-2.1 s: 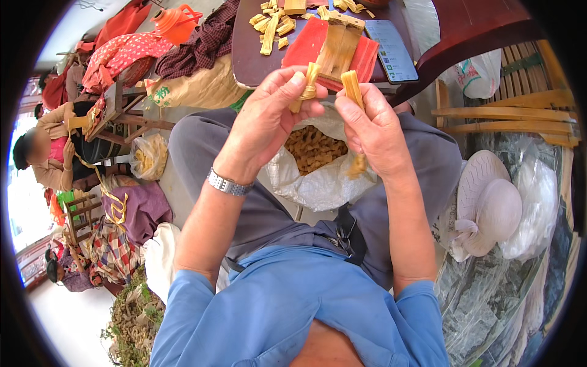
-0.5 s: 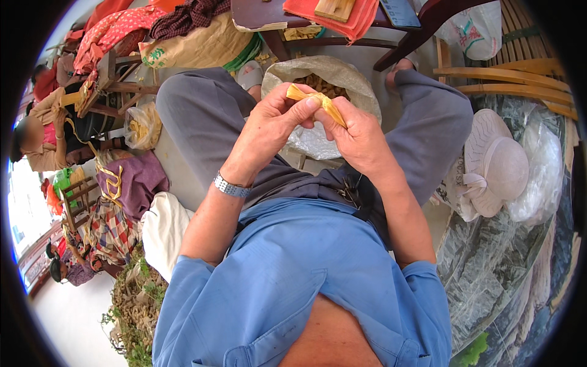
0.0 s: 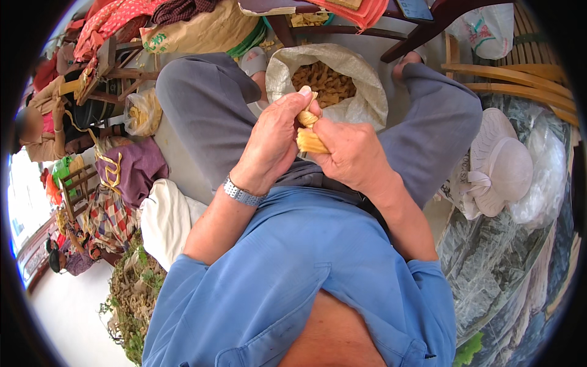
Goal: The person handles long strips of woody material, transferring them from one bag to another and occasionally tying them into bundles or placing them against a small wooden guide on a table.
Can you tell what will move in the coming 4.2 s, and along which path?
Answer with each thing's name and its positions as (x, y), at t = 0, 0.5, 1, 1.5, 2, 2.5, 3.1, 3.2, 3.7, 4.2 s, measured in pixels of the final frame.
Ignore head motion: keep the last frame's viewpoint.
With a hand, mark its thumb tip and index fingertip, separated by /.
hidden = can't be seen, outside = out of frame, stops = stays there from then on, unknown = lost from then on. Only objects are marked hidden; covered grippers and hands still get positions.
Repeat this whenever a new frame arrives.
small knotted yellow strip: (307, 116) (322, 77) hidden hidden hidden hidden hidden hidden hidden hidden
short flat yellow strip: (314, 141) (358, 127) (368, 94) (360, 96) (358, 54) outside (358, 34) (365, 32) (362, 73) outside
left hand: (305, 88)/(316, 108) (312, 74)/(320, 78) (347, 131)/(353, 124) (336, 101)/(338, 99) (347, 45)/(350, 41) outside outside outside (347, 65)/(343, 51) outside
right hand: (306, 148)/(319, 139) (363, 109)/(337, 117) (395, 73)/(371, 63) (375, 87)/(375, 79) (377, 71)/(374, 51) outside (374, 41)/(370, 32) (374, 42)/(371, 34) (362, 68)/(347, 80) (340, 97)/(337, 93)

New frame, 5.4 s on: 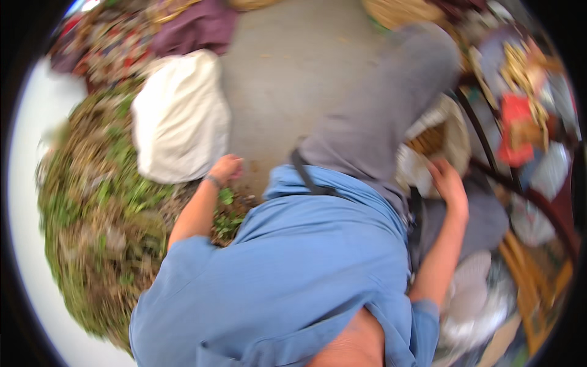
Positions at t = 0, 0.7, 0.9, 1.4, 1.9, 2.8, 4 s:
white woven sack of knotted pieces: (431, 147) (417, 139) (410, 138) (434, 125) (428, 132) stops
dark red checked cloth: outside outside outside outside outside outside (410, 7)
left hand: (241, 159)/(241, 163) (345, 58)/(347, 39) (414, 128)/(412, 92) (406, 82)/(405, 70) (394, 108)/(401, 94) outside (377, 22)/(380, 11)
right hand: (429, 165)/(432, 165) (454, 170)/(461, 178) (436, 179)/(447, 183) (480, 168)/(473, 173) (478, 163)/(474, 172) (488, 230)/(491, 227) (489, 220)/(491, 217)

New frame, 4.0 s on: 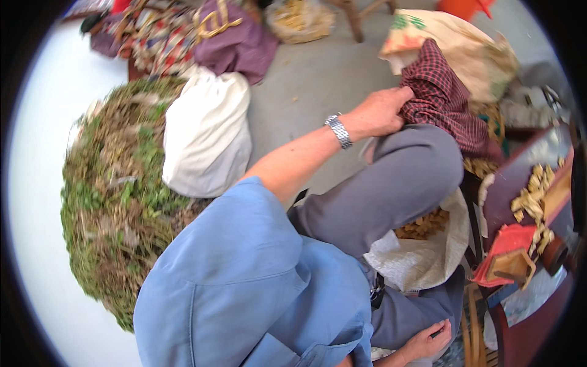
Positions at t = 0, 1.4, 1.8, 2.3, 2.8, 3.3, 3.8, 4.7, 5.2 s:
dark red checked cloth: (442, 99) (411, 106) stops
tan sack with green and red print: (454, 53) (464, 64) (465, 65) (449, 58) (450, 65) (442, 62) (447, 64) (464, 70) (455, 58)
bunch of long yellow strips: hidden (459, 49) (459, 49) (459, 49) (459, 49) (459, 49) (459, 49) (449, 50) (432, 38)
left hand: (400, 115)/(406, 102) (474, 100)/(478, 94) (474, 71)/(462, 78) (454, 20)/(457, 9) (447, 81)/(456, 70) (439, 59)/(433, 48) (436, 90)/(432, 91) (429, 52)/(421, 45) (467, 72)/(471, 65)
right hand: (444, 324)/(449, 321) (444, 321)/(447, 318) (443, 320)/(447, 318) (443, 321)/(446, 318) (445, 320)/(448, 318) (442, 322)/(446, 319) (449, 313)/(452, 311) (442, 316)/(446, 314) (442, 309)/(447, 310)

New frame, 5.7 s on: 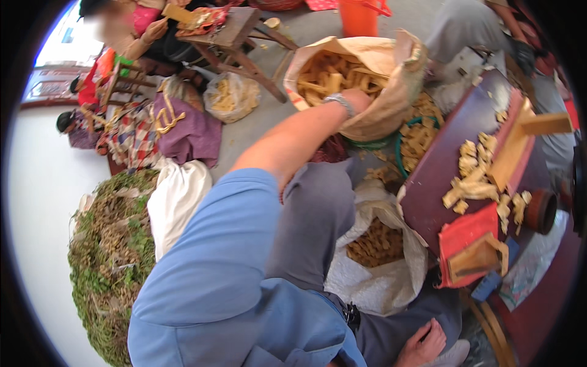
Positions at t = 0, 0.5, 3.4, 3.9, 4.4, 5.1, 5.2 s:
bunch of long yellow strips: (338, 78) (342, 71) (487, 78) hidden (538, 226) (209, 184) (163, 209)
left hand: (368, 109)/(362, 109) (323, 84)/(324, 71) (396, 129)/(384, 69) (375, 16)/outside (392, 243)/(428, 197) (218, 45)/outside (163, 40)/outside
right hand: (432, 322)/(437, 320) (427, 336)/(431, 333) unknown

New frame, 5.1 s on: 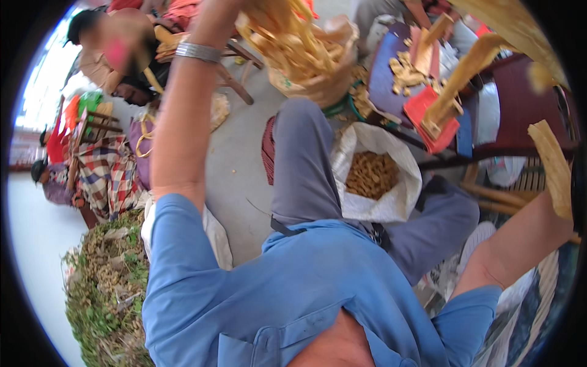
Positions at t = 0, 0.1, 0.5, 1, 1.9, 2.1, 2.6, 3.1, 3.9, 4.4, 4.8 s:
white woven sack of knotted pieces: (375, 173) (375, 173) (375, 173) (375, 173) (385, 177) (377, 205) (370, 170) (371, 181) (364, 186) (372, 185) (368, 188)
bunch of long yellow strips: (289, 37) (282, 30) (433, 114) (359, 137) (350, 162) (343, 186) (348, 186) (326, 160) (334, 156) (347, 151) (343, 142)
left hand: (277, 2)/outside outside (288, 0)/outside (298, 46)/(330, 31) (303, 135)/(331, 116) (335, 174)/(342, 158) (352, 201)/(354, 187) (372, 174)/(368, 163) (312, 98)/(312, 112) (358, 92)/(350, 105) (337, 98)/(335, 100)

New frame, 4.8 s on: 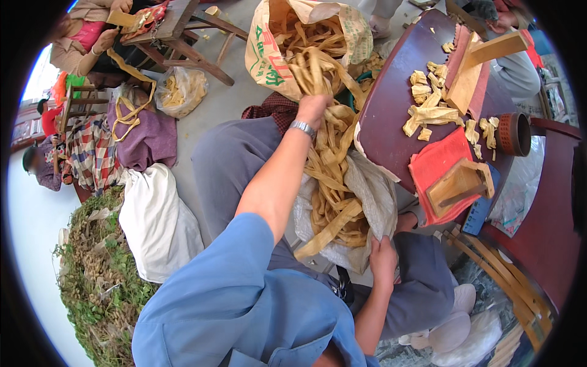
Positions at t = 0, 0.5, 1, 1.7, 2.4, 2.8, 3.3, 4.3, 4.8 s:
white woven sack of knotted pieces: (350, 211) (369, 221) (357, 207) stops
bunch of long yellow strips: (330, 156) (306, 223) (349, 286) (323, 227) (363, 219) (355, 208) (357, 228) (370, 284) (362, 229)
left hand: (332, 98)/(330, 99) (297, 279)/(314, 235) (327, 342)/(357, 323) (326, 230)/(331, 228) (376, 197)/(369, 192) (339, 103)/(340, 102) (333, 258)/(338, 251) (355, 297)/(366, 294) (339, 152)/(334, 136)
right hand: (376, 239)/(381, 244) (396, 243)/(402, 240) (366, 243)/(356, 228) (343, 238)/(347, 230) (384, 223)/(405, 221) (371, 234)/(393, 225) (364, 243)/(374, 220) outside (344, 254)/(348, 247)

